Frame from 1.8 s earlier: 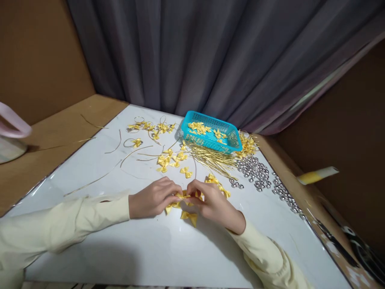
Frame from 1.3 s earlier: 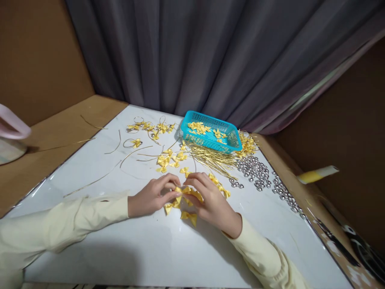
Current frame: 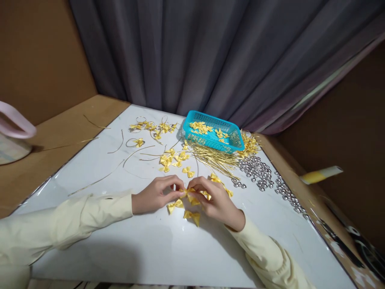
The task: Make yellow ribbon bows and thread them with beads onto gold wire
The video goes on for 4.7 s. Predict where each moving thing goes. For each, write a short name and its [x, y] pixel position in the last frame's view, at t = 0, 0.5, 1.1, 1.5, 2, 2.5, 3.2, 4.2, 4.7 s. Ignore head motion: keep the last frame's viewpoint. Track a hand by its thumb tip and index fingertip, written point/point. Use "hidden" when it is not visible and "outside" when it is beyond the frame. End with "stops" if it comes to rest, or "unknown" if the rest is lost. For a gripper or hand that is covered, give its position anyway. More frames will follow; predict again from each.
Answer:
yellow ribbon bow: [187, 195] [187, 196] [186, 195] [187, 197] [189, 199] [189, 201] [191, 204] [190, 201] [187, 205]
left hand: [182, 192]/[182, 193] [182, 192]/[180, 192] [181, 194]/[182, 200] [182, 195]/[180, 200] [184, 194]/[180, 201] [184, 196]/[179, 200] [185, 199]/[179, 202] [184, 198]/[179, 200] [180, 186]/[180, 192]
right hand: [192, 192]/[191, 193] [195, 192]/[193, 195] [197, 201]/[190, 203] [197, 199]/[192, 204] [195, 202]/[196, 204] [193, 203]/[198, 204] [194, 205]/[198, 206] [192, 203]/[200, 208] [193, 179]/[190, 179]

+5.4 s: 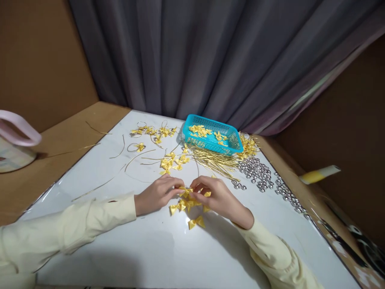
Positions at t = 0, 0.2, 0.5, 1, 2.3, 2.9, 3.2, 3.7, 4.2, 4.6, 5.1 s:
yellow ribbon bow: [186, 192] [186, 194] [187, 195] [187, 196] [186, 214] [188, 208] [191, 203] [193, 207] [192, 208] stops
left hand: [182, 188]/[183, 190] [183, 192]/[184, 193] [183, 196]/[182, 198] [183, 194]/[179, 196] [185, 212]/[173, 211] [184, 207]/[187, 205] [183, 205]/[187, 208] [174, 210]/[186, 208] [184, 199]/[186, 206] [191, 203]/[185, 203] [184, 204]/[182, 208]
right hand: [192, 193]/[191, 193] [192, 194]/[192, 196] [198, 195]/[194, 200] [192, 197]/[195, 197] [187, 220]/[198, 213] [192, 206]/[199, 208] [205, 206]/[197, 214] [207, 216]/[196, 215] [204, 204]/[204, 209] [198, 207]/[203, 204] [195, 212]/[203, 210]

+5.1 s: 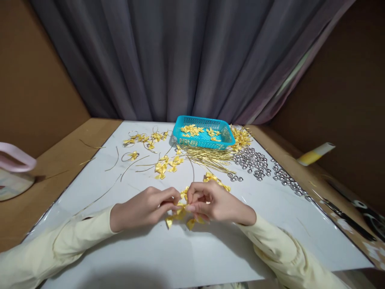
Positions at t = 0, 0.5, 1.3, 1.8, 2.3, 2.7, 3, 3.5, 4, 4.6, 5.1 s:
yellow ribbon bow: [181, 209] [182, 204] [182, 208] [183, 210] [181, 200] [184, 195] [184, 195] hidden hidden hidden hidden
yellow ribbon bow: [178, 161] [178, 161] [178, 161] [178, 161] [178, 161] [178, 159] [177, 178] [178, 198] [180, 196] [176, 197] [179, 197]
left hand: [175, 204]/[174, 208] [176, 202]/[181, 201] [179, 201]/[173, 214] [180, 203]/[172, 212] [179, 193]/[171, 202] [179, 193]/[172, 194] [173, 182]/[170, 174] [174, 195]/[177, 195] [176, 195]/[178, 197] [175, 189]/[172, 198] [174, 190]/[171, 203]
right hand: [183, 210]/[193, 207] [187, 212]/[191, 214] [186, 201]/[195, 210] [188, 216]/[194, 209] [185, 187]/[189, 191] [177, 158]/[177, 154] [185, 175]/[181, 177] [187, 199]/[182, 199] [187, 201]/[184, 200] [181, 194]/[181, 195] [183, 188]/[188, 198]

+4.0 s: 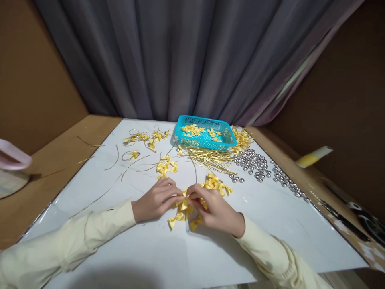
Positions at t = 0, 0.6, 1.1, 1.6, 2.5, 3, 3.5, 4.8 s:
left hand: [180, 196]/[182, 198] [179, 190]/[175, 199] [179, 191]/[174, 204] [179, 194]/[173, 207] [180, 188]/[181, 195] [180, 187]/[177, 199] [179, 195]/[184, 191] [182, 196]/[177, 199]
right hand: [192, 202]/[188, 201] [186, 195]/[185, 196] [187, 189]/[192, 199] [187, 189]/[193, 200] [192, 191]/[191, 193] [193, 192]/[190, 195] [195, 193]/[191, 196] [195, 201]/[191, 200]

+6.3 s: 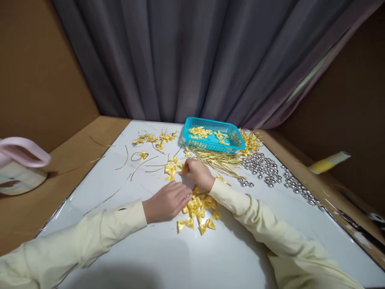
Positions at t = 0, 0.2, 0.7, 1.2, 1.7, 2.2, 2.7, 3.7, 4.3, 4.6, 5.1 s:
yellow ribbon bow: [182, 169] [185, 170] [195, 197] [196, 201] [196, 206] [195, 206] [197, 207] [198, 210] [198, 212] hidden hidden
yellow ribbon bow: hidden hidden [172, 168] [172, 168] [172, 168] [172, 168] [172, 168] [172, 168] [172, 169] [189, 190] [192, 197]
left hand: [189, 196]/[189, 197] [181, 183]/[184, 176] [192, 199]/[194, 194] [192, 200]/[194, 193] [189, 201]/[193, 207] [192, 201]/[190, 207] [194, 205]/[186, 207] [195, 205]/[190, 209] [175, 169]/[175, 168] [189, 188]/[190, 186] [191, 200]/[190, 195]
right hand: [181, 171]/[185, 168] [190, 174]/[187, 174] [201, 204]/[198, 202] [201, 204]/[200, 207] [201, 208]/[201, 212] [202, 207]/[202, 211] [205, 208]/[203, 208] [201, 208]/[203, 210] [206, 186]/[206, 186] [201, 196]/[195, 191] [204, 200]/[197, 201]

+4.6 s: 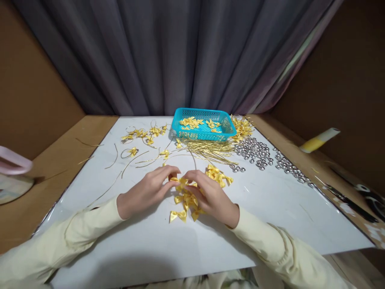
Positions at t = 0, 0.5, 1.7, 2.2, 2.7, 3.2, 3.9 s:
yellow ribbon bow: [177, 181] [182, 188] [185, 195] [185, 200] stops
left hand: [177, 179]/[179, 177] [180, 190]/[179, 186] [182, 194]/[175, 202] [183, 197]/[175, 199] [184, 199]/[173, 200] [184, 195]/[178, 200] [167, 173]/[166, 168]
right hand: [189, 186]/[183, 181] [193, 189]/[186, 191] [195, 201]/[193, 199] [189, 202]/[192, 201] [191, 206]/[194, 206] [191, 190]/[196, 190] [176, 167]/[169, 169]

